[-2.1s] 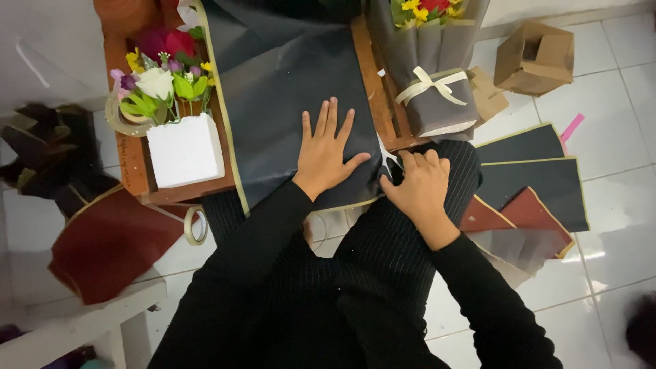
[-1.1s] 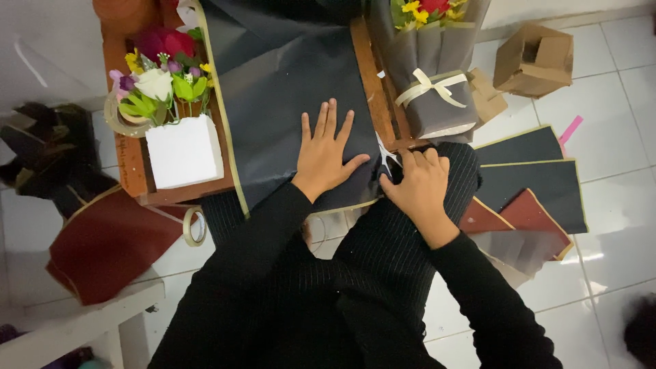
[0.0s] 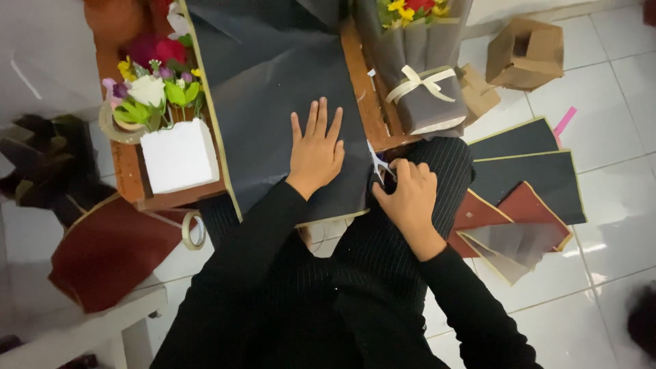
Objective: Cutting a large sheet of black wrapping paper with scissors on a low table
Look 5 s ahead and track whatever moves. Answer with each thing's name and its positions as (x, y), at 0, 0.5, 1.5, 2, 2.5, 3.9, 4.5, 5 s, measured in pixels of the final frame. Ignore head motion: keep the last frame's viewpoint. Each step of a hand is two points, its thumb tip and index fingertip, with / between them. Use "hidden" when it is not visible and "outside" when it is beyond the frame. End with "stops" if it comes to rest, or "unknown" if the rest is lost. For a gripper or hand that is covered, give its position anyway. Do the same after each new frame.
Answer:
small scissors: (377, 163) (374, 160) (375, 156) (374, 153) (376, 149) (371, 142) stops
left hand: (340, 140)/(341, 109) (354, 146)/(340, 109) stops
right hand: (379, 186)/(393, 170) (376, 182)/(392, 170) (377, 179)/(392, 164) (375, 174)/(391, 160) (380, 172)/(394, 156) (372, 166)/(387, 149) stops

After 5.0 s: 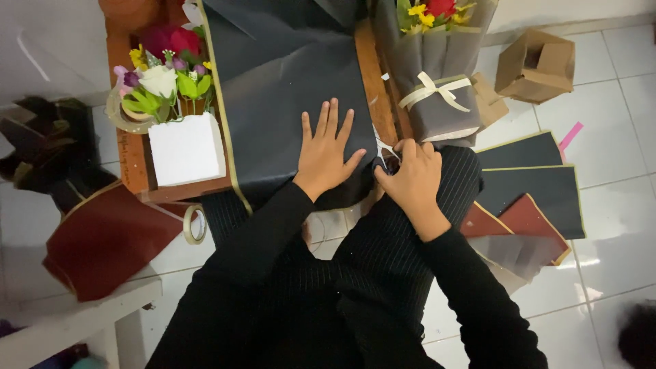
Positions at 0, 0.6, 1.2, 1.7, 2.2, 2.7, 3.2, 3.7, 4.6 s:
small scissors: (380, 146) (380, 145) (381, 144) (381, 143) (381, 143) (382, 159) stops
left hand: (364, 150)/(353, 111) (364, 150)/(352, 110) (364, 150)/(352, 111) (364, 150)/(352, 111) (364, 150)/(352, 111) (363, 164)/(353, 125) (360, 139)/(353, 108) stops
right hand: (381, 169)/(398, 154) (381, 168)/(399, 153) (382, 167)/(400, 151) (381, 164)/(400, 151) (382, 165)/(400, 151) (382, 183)/(399, 167) (383, 186)/(401, 169) (383, 182)/(400, 168) (382, 178)/(399, 165)

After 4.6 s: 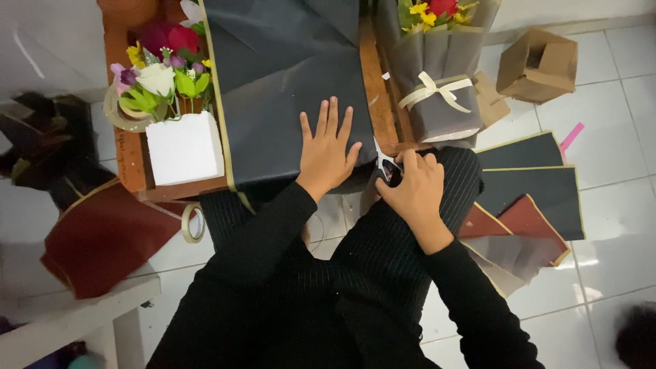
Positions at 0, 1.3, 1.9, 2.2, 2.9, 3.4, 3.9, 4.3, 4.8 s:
left hand: (359, 141)/(351, 108) (359, 141)/(351, 108) (360, 145)/(352, 113) (364, 139)/(357, 108) (374, 148)/(359, 109) (374, 148)/(359, 109) (373, 147)/(360, 109) (373, 148)/(359, 109) (365, 139)/(357, 109)

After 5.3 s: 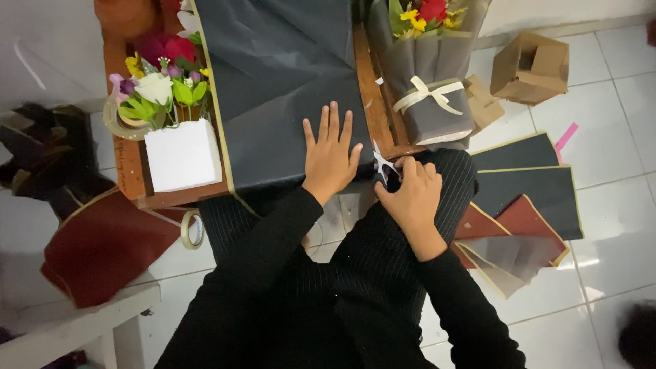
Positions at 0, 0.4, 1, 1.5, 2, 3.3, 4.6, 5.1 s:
small scissors: (380, 161) (378, 158) (378, 155) (377, 153) (376, 150) (376, 144) (374, 160) (373, 156)
right hand: (381, 187)/(399, 170) (378, 182)/(395, 166) (380, 181)/(395, 164) (378, 177)/(394, 161) (376, 175)/(393, 158) (375, 168)/(393, 153) (369, 179)/(384, 166) (370, 178)/(385, 161)

